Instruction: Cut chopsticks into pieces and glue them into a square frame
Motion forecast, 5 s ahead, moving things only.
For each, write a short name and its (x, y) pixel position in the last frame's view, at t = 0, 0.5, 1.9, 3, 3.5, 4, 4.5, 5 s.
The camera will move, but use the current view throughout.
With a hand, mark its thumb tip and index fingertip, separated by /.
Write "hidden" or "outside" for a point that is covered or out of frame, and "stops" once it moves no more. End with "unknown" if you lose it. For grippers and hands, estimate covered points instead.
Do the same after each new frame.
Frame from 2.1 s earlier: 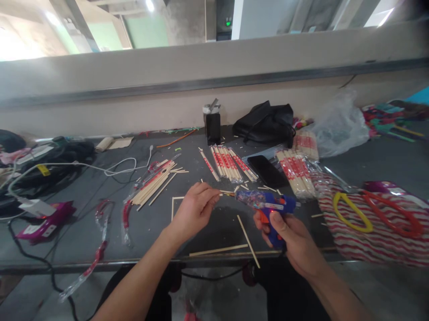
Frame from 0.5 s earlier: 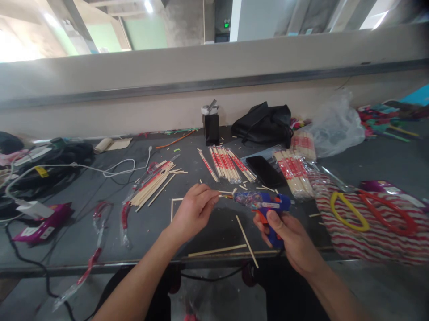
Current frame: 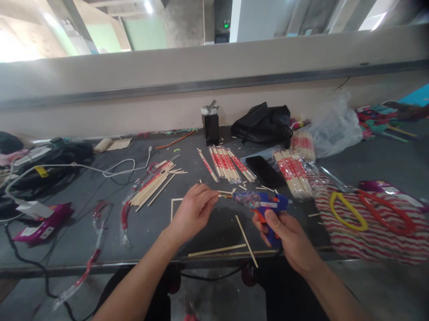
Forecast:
blue hot glue gun: (264, 203) (264, 203) hidden (279, 207) stops
glued chopstick frame: (179, 200) (179, 200) (185, 207) (191, 209) (190, 209) (204, 207) (204, 207) (219, 206)
short wooden chopstick piece: (247, 241) (247, 241) (247, 241) (236, 231) stops
long wooden chopstick piece: (217, 251) (217, 251) (217, 251) (217, 251) (217, 251) (207, 260) (204, 210) (161, 196)
left hand: (217, 198)/(223, 198) (217, 199)/(223, 199) (218, 205)/(222, 208) (224, 205)/(228, 207) (224, 204)/(228, 206) (230, 231)/(223, 230) (193, 215)/(194, 216) (214, 204)/(214, 206)

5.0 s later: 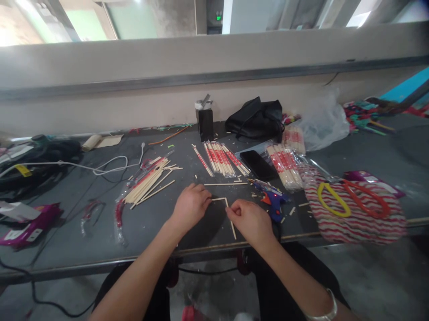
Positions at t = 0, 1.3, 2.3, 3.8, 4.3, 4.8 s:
glued chopstick frame: (214, 200) (215, 199) (202, 202) (199, 203) stops
short wooden chopstick piece: (232, 223) (232, 225) (232, 228) (235, 235) stops
long wooden chopstick piece: (157, 192) (157, 192) (157, 192) (164, 185) (162, 191) (182, 203)
left hand: (209, 198)/(210, 200) (208, 199)/(210, 205) (201, 192)/(203, 192) (157, 192)/(158, 195) (159, 199)/(159, 197) (173, 211)/(174, 211)
right hand: (229, 207)/(234, 217) (229, 208)/(231, 214) (228, 208)/(231, 213) (240, 202)/(239, 205) (241, 201)/(240, 203) (239, 209)/(235, 202)

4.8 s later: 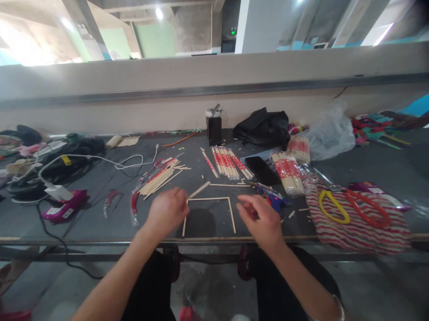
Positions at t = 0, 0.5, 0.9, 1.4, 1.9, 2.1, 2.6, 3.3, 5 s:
long wooden chopstick piece: (190, 196) (210, 221) (212, 228) (209, 233) (209, 234) (209, 234) (210, 234) (210, 235) (222, 227)
left hand: (182, 203)/(183, 204) (193, 226)/(196, 225) (182, 237)/(183, 234) (182, 236)/(184, 236) (182, 236)/(185, 234) (182, 236)/(187, 233) (184, 235)/(189, 236) (184, 234)/(189, 235) (226, 225)/(230, 231)
right hand: (240, 205)/(237, 200) (229, 221)/(227, 224) (225, 226)/(226, 232) (221, 230)/(222, 236) (220, 232)/(220, 236) (221, 233)/(218, 233) (241, 228)/(236, 227) (237, 232)/(231, 236) unknown

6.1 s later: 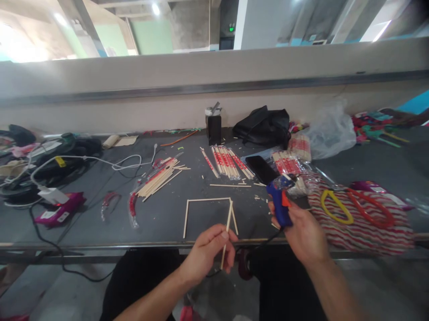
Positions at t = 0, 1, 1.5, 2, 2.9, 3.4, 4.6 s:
blue hot glue gun: (280, 200) (264, 214) (265, 214) (263, 214) (272, 212) (277, 209) (278, 211)
long wooden chopstick piece: (227, 235) (225, 234) (227, 237) (226, 237) (225, 231) (208, 215) (211, 216)
left hand: (228, 232)/(235, 242) (227, 230)/(229, 236) (229, 232)/(230, 238) (229, 232)/(230, 239) (229, 233)/(231, 240) (206, 223)/(214, 217) (208, 222)/(216, 214)
right hand: (287, 205)/(278, 198) (260, 219)/(249, 225) (263, 216)/(251, 228) (261, 218)/(252, 229) (272, 215)/(262, 227) (284, 215)/(269, 225) (283, 218)/(268, 229)

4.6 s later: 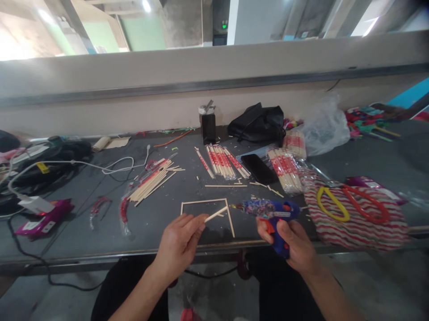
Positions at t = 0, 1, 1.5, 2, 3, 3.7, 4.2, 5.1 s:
blue hot glue gun: (273, 213) (274, 213) (274, 214) (271, 214) hidden (270, 203) stops
long wooden chopstick piece: (205, 220) (205, 221) (205, 221) (202, 218) (217, 252) (208, 241) stops
left hand: (202, 227)/(211, 218) (202, 227)/(211, 218) (203, 227)/(211, 219) (200, 226)/(208, 215) (221, 252)/(225, 250) (192, 269)/(196, 264) (173, 248)/(178, 241) (173, 249)/(179, 242)

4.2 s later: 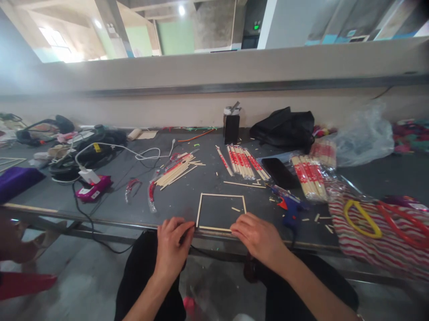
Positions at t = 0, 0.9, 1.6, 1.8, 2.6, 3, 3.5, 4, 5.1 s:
short wooden chopstick piece: (245, 206) (244, 205) (245, 205) (245, 205) (245, 205) (246, 205) (246, 205) (246, 206) (249, 214)
long wooden chopstick piece: (221, 229) (220, 229) (220, 228) (220, 229) (220, 228) (219, 229) (219, 228) (220, 228) (242, 232)
left hand: (191, 228)/(196, 224) (192, 230)/(197, 225) (192, 229)/(197, 224) (192, 229)/(197, 224) (192, 229)/(197, 226) (192, 229)/(198, 226) (192, 229)/(197, 225) (193, 229)/(195, 224) (240, 232)/(242, 233)
right hand: (234, 230)/(233, 234) (232, 229)/(232, 235) (232, 230)/(232, 235) (232, 229)/(232, 234) (231, 229)/(232, 235) (229, 229)/(232, 235) (230, 230)/(229, 233) (235, 231)/(233, 232) (258, 223)/(249, 221)

